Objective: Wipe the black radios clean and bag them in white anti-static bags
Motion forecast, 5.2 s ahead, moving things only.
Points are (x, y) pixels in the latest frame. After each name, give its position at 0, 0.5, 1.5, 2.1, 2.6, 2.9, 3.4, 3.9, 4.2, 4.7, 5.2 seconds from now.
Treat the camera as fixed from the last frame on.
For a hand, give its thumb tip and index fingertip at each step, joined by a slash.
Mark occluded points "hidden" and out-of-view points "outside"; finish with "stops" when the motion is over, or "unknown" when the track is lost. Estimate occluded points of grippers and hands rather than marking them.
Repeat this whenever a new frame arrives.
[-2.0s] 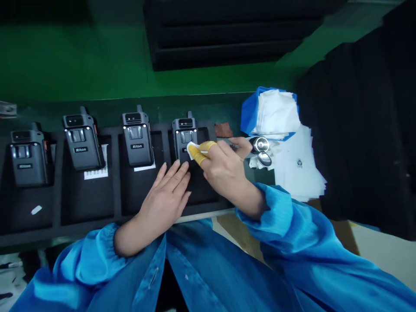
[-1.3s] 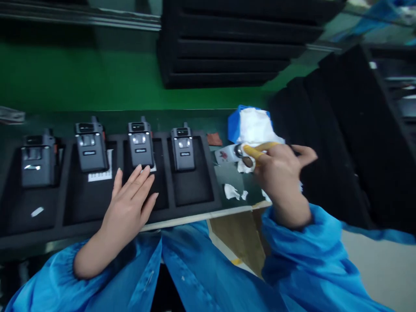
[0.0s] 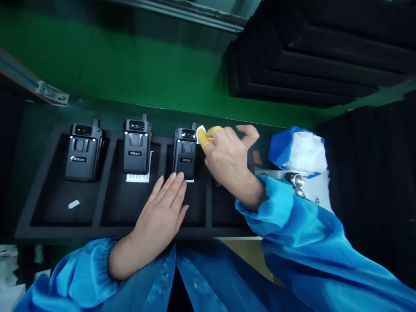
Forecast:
white cleaning wipe: (200, 133) (193, 133) (324, 174) (207, 131) (145, 127) (133, 123) (135, 120) (127, 152) (153, 148) (82, 133) (86, 129)
left hand: (184, 201)/(186, 183) (184, 201)/(189, 182) (182, 207)/(188, 183) (140, 194)/(140, 176) (138, 193)/(141, 176) (138, 193)/(140, 176) (138, 193)/(142, 176) (140, 194)/(141, 175) (140, 195)/(142, 176) (88, 188)/(84, 172) (89, 188)/(85, 171)
right hand: (212, 138)/(203, 146) (203, 137)/(196, 145) (337, 187)/(317, 184) (225, 142)/(210, 138) (149, 129)/(152, 137) (140, 129)/(146, 137) (142, 126)/(144, 131) (135, 158)/(145, 166) (160, 153)/(161, 158) (87, 135)/(101, 144) (93, 131)/(101, 140)

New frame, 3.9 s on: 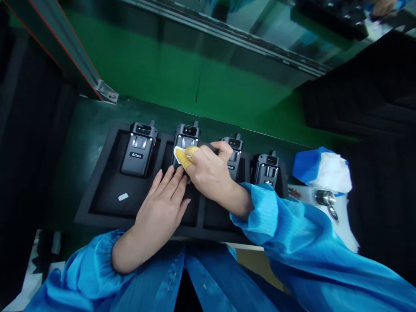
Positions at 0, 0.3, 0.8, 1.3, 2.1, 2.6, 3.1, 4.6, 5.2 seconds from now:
white cleaning wipe: (177, 153) (201, 152) (135, 130) (138, 126) (127, 156) (265, 154) (320, 226) hidden hidden
left hand: (187, 195)/(186, 177) (187, 196)/(188, 178) (139, 183)/(136, 168) (139, 184)/(138, 167) (133, 184)/(137, 168) (134, 183)/(135, 166) (142, 184)/(123, 157) unknown
right hand: (188, 159)/(190, 168) (213, 158)/(206, 162) (144, 133)/(148, 142) (148, 129)/(148, 139) (140, 155)/(146, 162) (278, 172)/(262, 164) (322, 236)/(310, 225) (312, 229)/(301, 219) (260, 152)/(240, 151)

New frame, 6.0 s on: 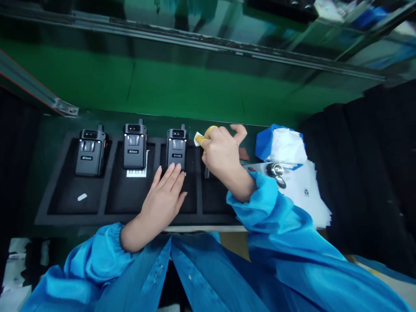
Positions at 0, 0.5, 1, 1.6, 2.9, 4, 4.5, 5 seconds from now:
black radio: (208, 169) (208, 169) (208, 169) (208, 169) (208, 169) (220, 152) stops
black radio: (90, 153) (90, 153) (90, 153) (90, 153) (90, 153) (90, 153) (81, 155) (77, 159)
small white wipe scrap: (197, 138) (192, 134) (191, 135) (190, 136) (267, 212) stops
left hand: (183, 188)/(184, 173) (183, 188)/(184, 173) (183, 188)/(186, 173) (183, 188)/(186, 173) (139, 172)/(126, 150) (119, 166)/(117, 153) (100, 166)/(67, 144) unknown
right hand: (205, 142)/(199, 150) (199, 135)/(193, 145) (199, 136)/(193, 143) (200, 139)/(191, 141) (226, 184)/(238, 163) (226, 170)/(234, 154) (165, 170)/(186, 144) (188, 153)/(172, 152)

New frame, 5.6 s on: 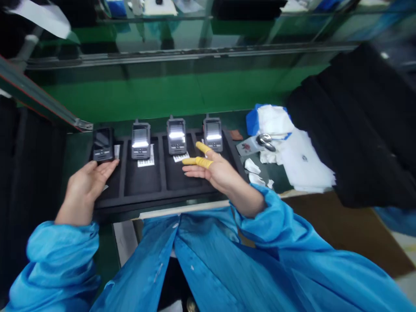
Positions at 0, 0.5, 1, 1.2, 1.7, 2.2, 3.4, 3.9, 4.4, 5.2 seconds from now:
white cleaning wipe: (257, 179) (260, 178) (295, 159) (293, 141) (236, 122) (209, 135) (209, 131) (170, 145) (176, 122) (142, 125)
right hand: (197, 157)/(199, 142) (263, 186)/(256, 183) (293, 166)/(290, 160) (289, 146)/(280, 143) (246, 125)/(233, 127) (215, 136)/(207, 142) (219, 137)/(207, 141) (174, 142)/(173, 145) (183, 130)/(177, 135) (148, 132)/(147, 137)

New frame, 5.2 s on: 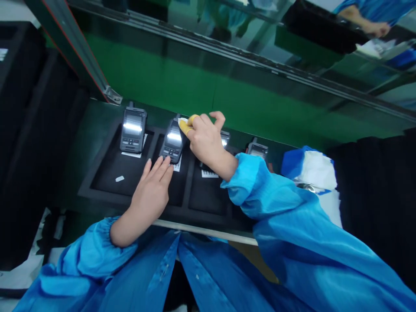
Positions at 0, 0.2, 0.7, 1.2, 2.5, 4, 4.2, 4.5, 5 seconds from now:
white cleaning wipe: (183, 122) (170, 151) (177, 134) (165, 126) (140, 136) (303, 230) stops
white anti-static bag: hidden hidden hidden hidden hidden hidden (408, 254) (329, 215) (251, 219)
left hand: (163, 179)/(174, 166) (163, 181)/(175, 167) (163, 181)/(174, 168) (154, 175)/(163, 163) (134, 171)/(143, 157) unknown
right hand: (187, 133)/(180, 136) (178, 149)/(171, 151) (183, 142)/(175, 143) (169, 131)/(160, 130) (145, 139)/(141, 145) unknown

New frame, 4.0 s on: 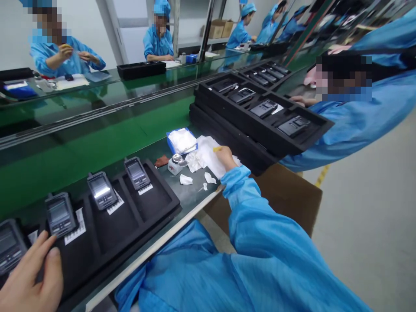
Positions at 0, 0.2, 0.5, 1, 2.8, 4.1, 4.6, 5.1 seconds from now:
black radio: (137, 173) (137, 173) (137, 173) (138, 174) hidden (145, 181) (145, 188) (136, 193)
white anti-static bag: hidden (221, 155) (138, 186) (108, 226) (120, 214) (144, 173) (145, 186) (135, 191)
white anti-static bag: hidden hidden (209, 165) (209, 165) (209, 165) (209, 165) (214, 157) (166, 171)

